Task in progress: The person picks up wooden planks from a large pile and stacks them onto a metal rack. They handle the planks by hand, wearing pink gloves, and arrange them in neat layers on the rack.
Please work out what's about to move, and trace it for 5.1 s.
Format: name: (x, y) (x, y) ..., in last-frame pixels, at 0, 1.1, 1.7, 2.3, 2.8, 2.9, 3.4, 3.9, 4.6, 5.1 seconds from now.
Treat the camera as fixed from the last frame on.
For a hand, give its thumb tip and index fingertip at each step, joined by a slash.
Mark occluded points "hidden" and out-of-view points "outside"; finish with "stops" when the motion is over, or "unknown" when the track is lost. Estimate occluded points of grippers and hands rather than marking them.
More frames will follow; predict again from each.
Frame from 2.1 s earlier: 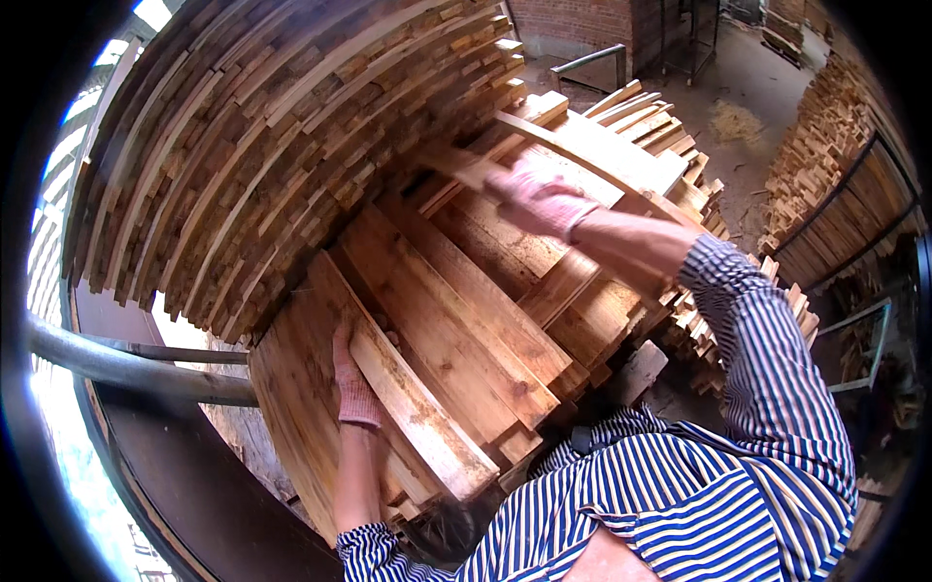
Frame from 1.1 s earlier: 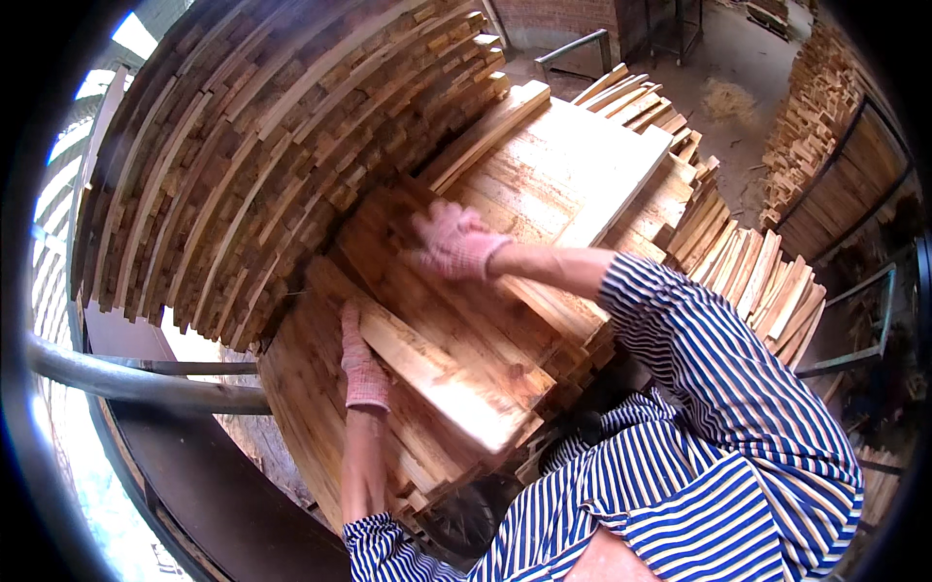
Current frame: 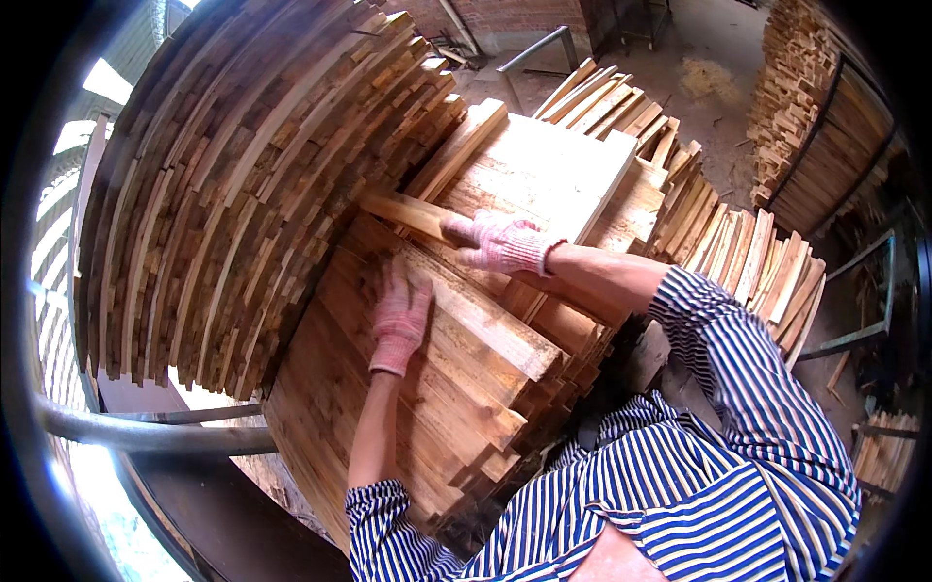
small bunch of pale wooden planks: (469, 308) (523, 303) hidden hidden hidden hidden hidden hidden hidden hidden
bundle of wooden planks: hidden (719, 257) (719, 257) (719, 257) (711, 270) (715, 272) (715, 264) (722, 275) (720, 219) (642, 127)
left hand: (423, 280)/(391, 255) (480, 259)/(476, 256) (503, 173)/(487, 182) (705, 262)/(714, 264) (707, 309)/(675, 314) (708, 308)/(678, 310) (706, 303)/(690, 290) (721, 308)/(717, 315) (717, 198)/(724, 208) (648, 107)/(652, 100)
right hand: (455, 263)/(444, 231) (565, 348)/(567, 283) (721, 303)/(740, 302) (876, 313)/(896, 309) unknown

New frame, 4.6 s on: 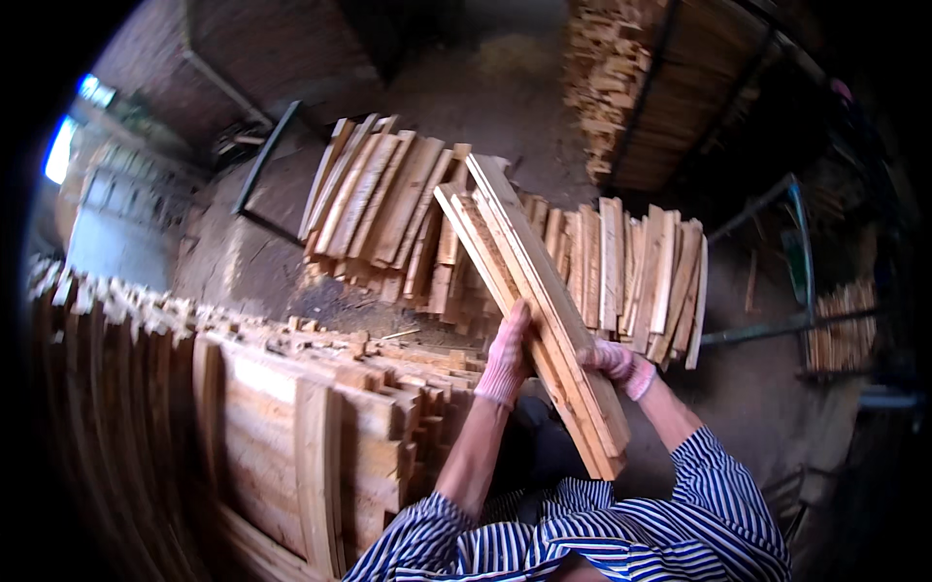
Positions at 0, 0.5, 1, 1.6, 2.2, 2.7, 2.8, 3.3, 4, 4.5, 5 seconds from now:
bundle of wooden planks: (536, 313) (317, 370) outside outside outside outside outside (286, 518) (282, 530) (282, 530) hidden
left hand: (514, 312)/(535, 306) (265, 438)/(283, 372) outside outside/(245, 567) (228, 570)/(246, 536) (225, 569)/(246, 541) (227, 569)/(247, 541) (270, 504)/(248, 476) (248, 520)/(222, 501) (188, 378)/(186, 344) (426, 256)/(432, 265)
right hand: (576, 359)/(557, 342) (328, 452)/(273, 345) (274, 550)/(253, 518) outside/(238, 538) outside/(240, 547) (240, 532)/(231, 503) (250, 572)/(227, 531) (246, 483)/(249, 469) (325, 517)/(295, 477) (331, 474)/(295, 426) (469, 267)/(469, 259)

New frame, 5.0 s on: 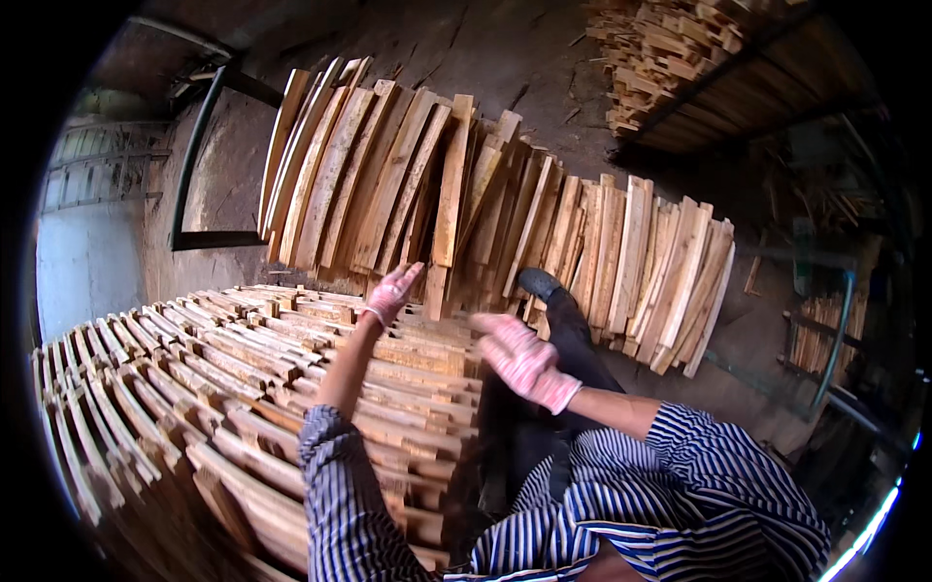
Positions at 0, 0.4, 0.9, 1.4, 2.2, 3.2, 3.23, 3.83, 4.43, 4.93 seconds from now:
bundle of wooden planks: (453, 186) (457, 185) (507, 232) (548, 271) (435, 258) outside outside outside outside outside
left hand: (411, 265)/(418, 265) (433, 248)/(434, 255) (502, 254)/(512, 261) (524, 260)/(543, 254) (451, 291)/(444, 260) outside outside outside outside outside
right hand: (482, 346)/(478, 318) (473, 249)/(485, 239) (507, 242)/(507, 257) (516, 256)/(548, 235) (479, 298)/(461, 235) outside/(302, 576) outside/(298, 581) outside/(281, 563) outside/(286, 576) outside

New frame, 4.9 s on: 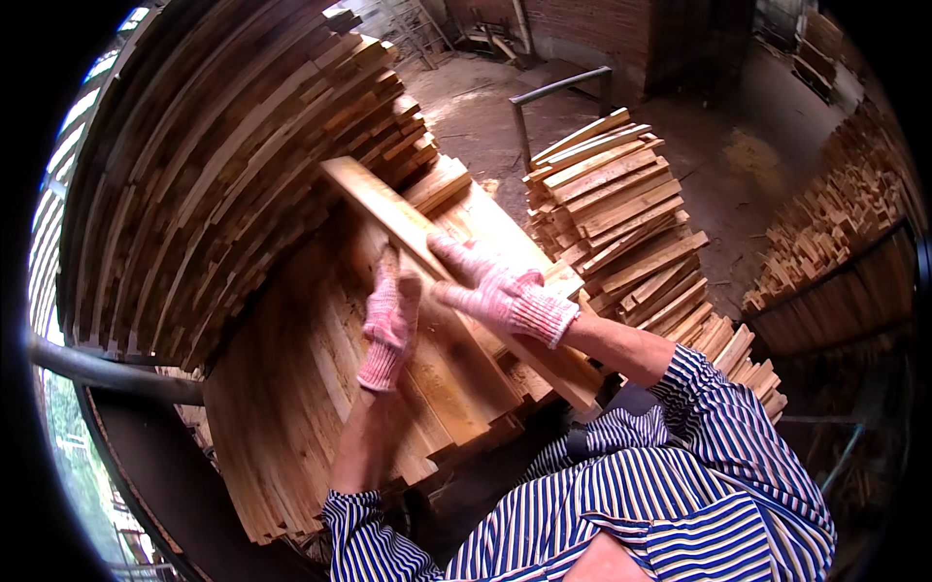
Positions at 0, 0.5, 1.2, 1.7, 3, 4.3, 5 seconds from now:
bundle of wooden planks: (629, 224) (629, 224) (629, 224) (648, 229) (660, 284) (418, 358) (425, 375)
left hand: (400, 287)/(383, 249) (410, 278)/(383, 255) (586, 219)/(583, 235) (616, 243)/(588, 258) (657, 245)/(659, 258) (343, 301)/(388, 288) (321, 321)/(383, 301)
right hand: (436, 293)/(440, 241) (452, 286)/(451, 249) (662, 302)/(664, 298) (645, 236)/(647, 251) (667, 252)/(660, 267) (447, 274)/(434, 224) (406, 303)/(422, 265)

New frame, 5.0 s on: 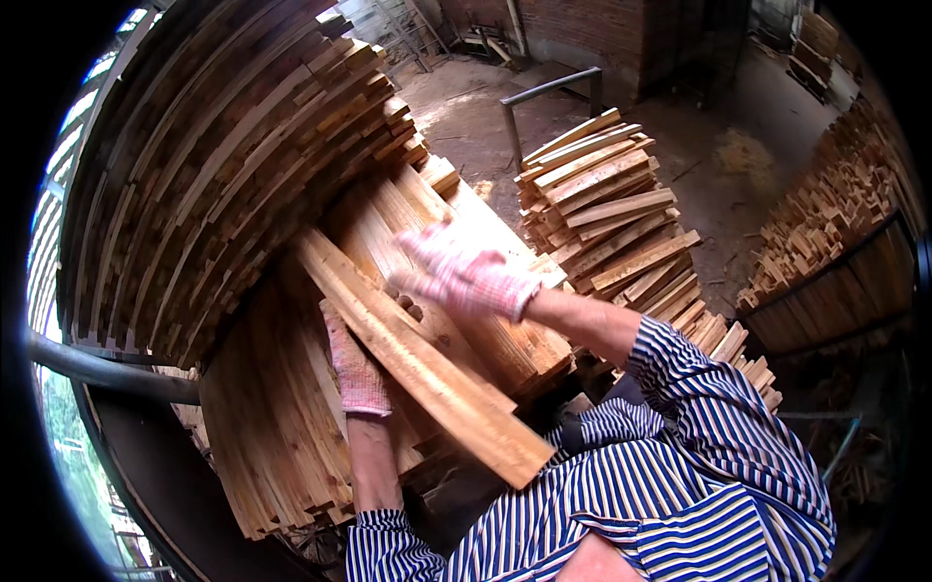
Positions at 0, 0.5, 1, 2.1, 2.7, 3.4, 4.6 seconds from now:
bundle of wooden planks: (415, 364) (422, 332) (473, 283) (497, 241) (527, 250) hidden hidden
left hand: (315, 308)/(375, 292) (357, 272)/(408, 266) (391, 245)/(423, 244) (471, 235)/(443, 207) (512, 211)/(509, 205) (599, 213)/(586, 207) (632, 231)/(623, 212)
right hand: (396, 292)/(413, 257) (460, 236)/(453, 215) (449, 283)/(449, 228) (480, 210)/(476, 199) (526, 336)/(534, 283) (644, 301)/(659, 293) (655, 254)/(649, 265)

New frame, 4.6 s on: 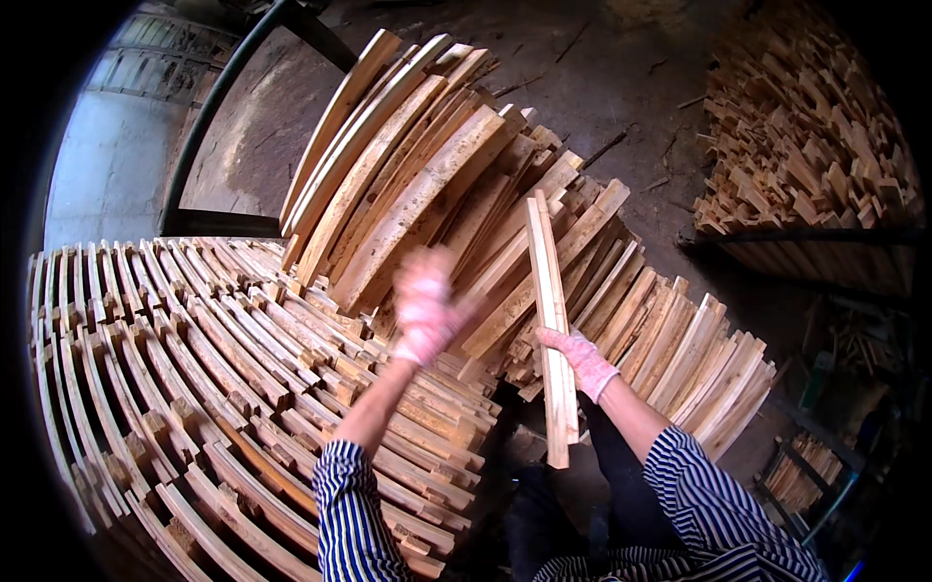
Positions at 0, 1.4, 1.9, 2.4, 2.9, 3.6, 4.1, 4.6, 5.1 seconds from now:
bunch of narrow wooden slats: (553, 327) (573, 337) hidden hidden hidden outside outside (205, 565) (181, 537)
bunch of narrow wooden slats: (415, 204) (535, 341) hidden hidden hidden outside outside outside (212, 547)
left hand: (484, 300)/(455, 262) (575, 414)/(555, 381) unknown
right hand: (541, 330)/(539, 333) (562, 383)/(567, 344) outside unknown

